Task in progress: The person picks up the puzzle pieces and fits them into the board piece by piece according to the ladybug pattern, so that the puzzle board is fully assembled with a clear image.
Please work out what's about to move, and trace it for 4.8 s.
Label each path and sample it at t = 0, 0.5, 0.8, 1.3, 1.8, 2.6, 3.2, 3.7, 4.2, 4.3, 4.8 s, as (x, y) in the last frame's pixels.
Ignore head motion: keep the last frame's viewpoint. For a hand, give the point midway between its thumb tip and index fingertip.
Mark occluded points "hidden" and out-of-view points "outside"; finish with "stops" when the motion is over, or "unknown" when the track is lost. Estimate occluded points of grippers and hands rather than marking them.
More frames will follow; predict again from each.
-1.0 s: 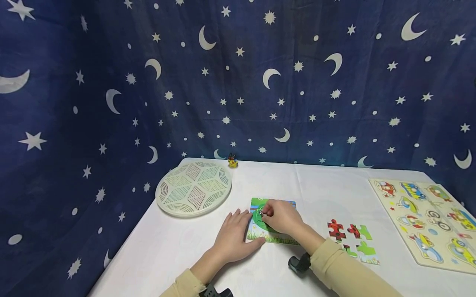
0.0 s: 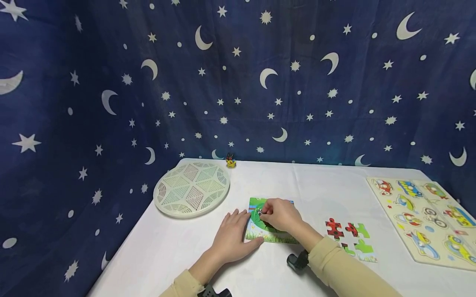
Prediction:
red spotted puzzle piece: (334, 229) (334, 229) (334, 229) (334, 229) (333, 227) (331, 224) (334, 228) (335, 226) (331, 225) (330, 225) (322, 224)
right hand: (264, 217) (270, 219) (277, 219) (289, 220) (302, 220) (329, 227) (333, 229) (333, 229) (329, 225) (328, 223) (323, 219)

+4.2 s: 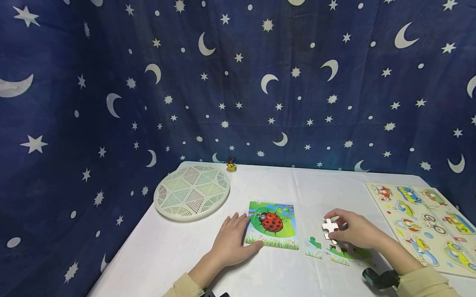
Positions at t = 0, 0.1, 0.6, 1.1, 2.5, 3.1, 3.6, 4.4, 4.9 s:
red spotted puzzle piece: (330, 229) (329, 229) (321, 228) (310, 224) (279, 219) (274, 220) (271, 220) stops
right hand: (328, 229) (328, 228) (322, 223) (310, 221) (281, 218) (276, 220) (275, 221) (276, 222) (271, 225)

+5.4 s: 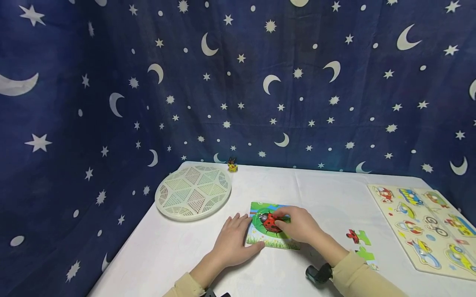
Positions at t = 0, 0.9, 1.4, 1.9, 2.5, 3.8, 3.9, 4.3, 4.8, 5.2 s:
red and light green puzzle piece: (359, 237) (359, 237) (359, 237) (359, 237) (359, 236) (336, 223) (332, 222) (315, 222) (298, 221) (291, 222)
right hand: (276, 221) (313, 225) (335, 226) (351, 232) (361, 238) (339, 223) (335, 223) (319, 226) (301, 218) (293, 221)

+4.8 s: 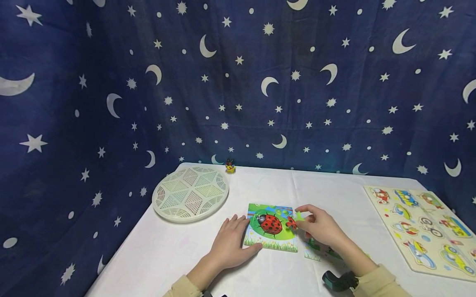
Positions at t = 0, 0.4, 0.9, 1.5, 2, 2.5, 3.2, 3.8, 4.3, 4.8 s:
red and light green puzzle piece: (296, 222) (289, 223) (285, 222) (284, 222) stops
right hand: (298, 219) (291, 222) (289, 225) (287, 227) (288, 227) (288, 227) (293, 225) (311, 239) (314, 252) (314, 251)

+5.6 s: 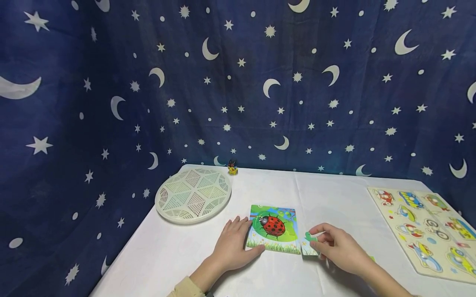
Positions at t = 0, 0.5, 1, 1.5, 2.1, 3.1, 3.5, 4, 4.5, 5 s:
dark green and white corner puzzle piece: (309, 244) (303, 238) (294, 235) (285, 232) (276, 232) (264, 234) (258, 234) (257, 234) stops
right hand: (312, 241) (307, 236) (300, 233) (290, 231) (280, 231) (268, 233) (265, 235) (263, 236) (264, 238) (263, 241)

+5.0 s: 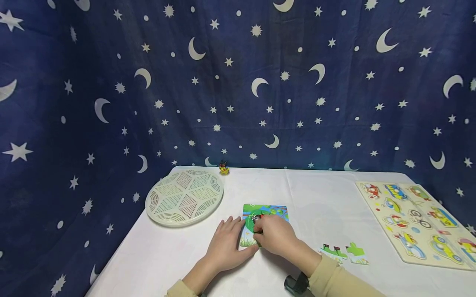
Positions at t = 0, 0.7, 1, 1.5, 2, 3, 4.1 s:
right hand: (256, 239) (256, 241) (260, 235) (273, 242) (292, 243) (326, 246) (337, 255)

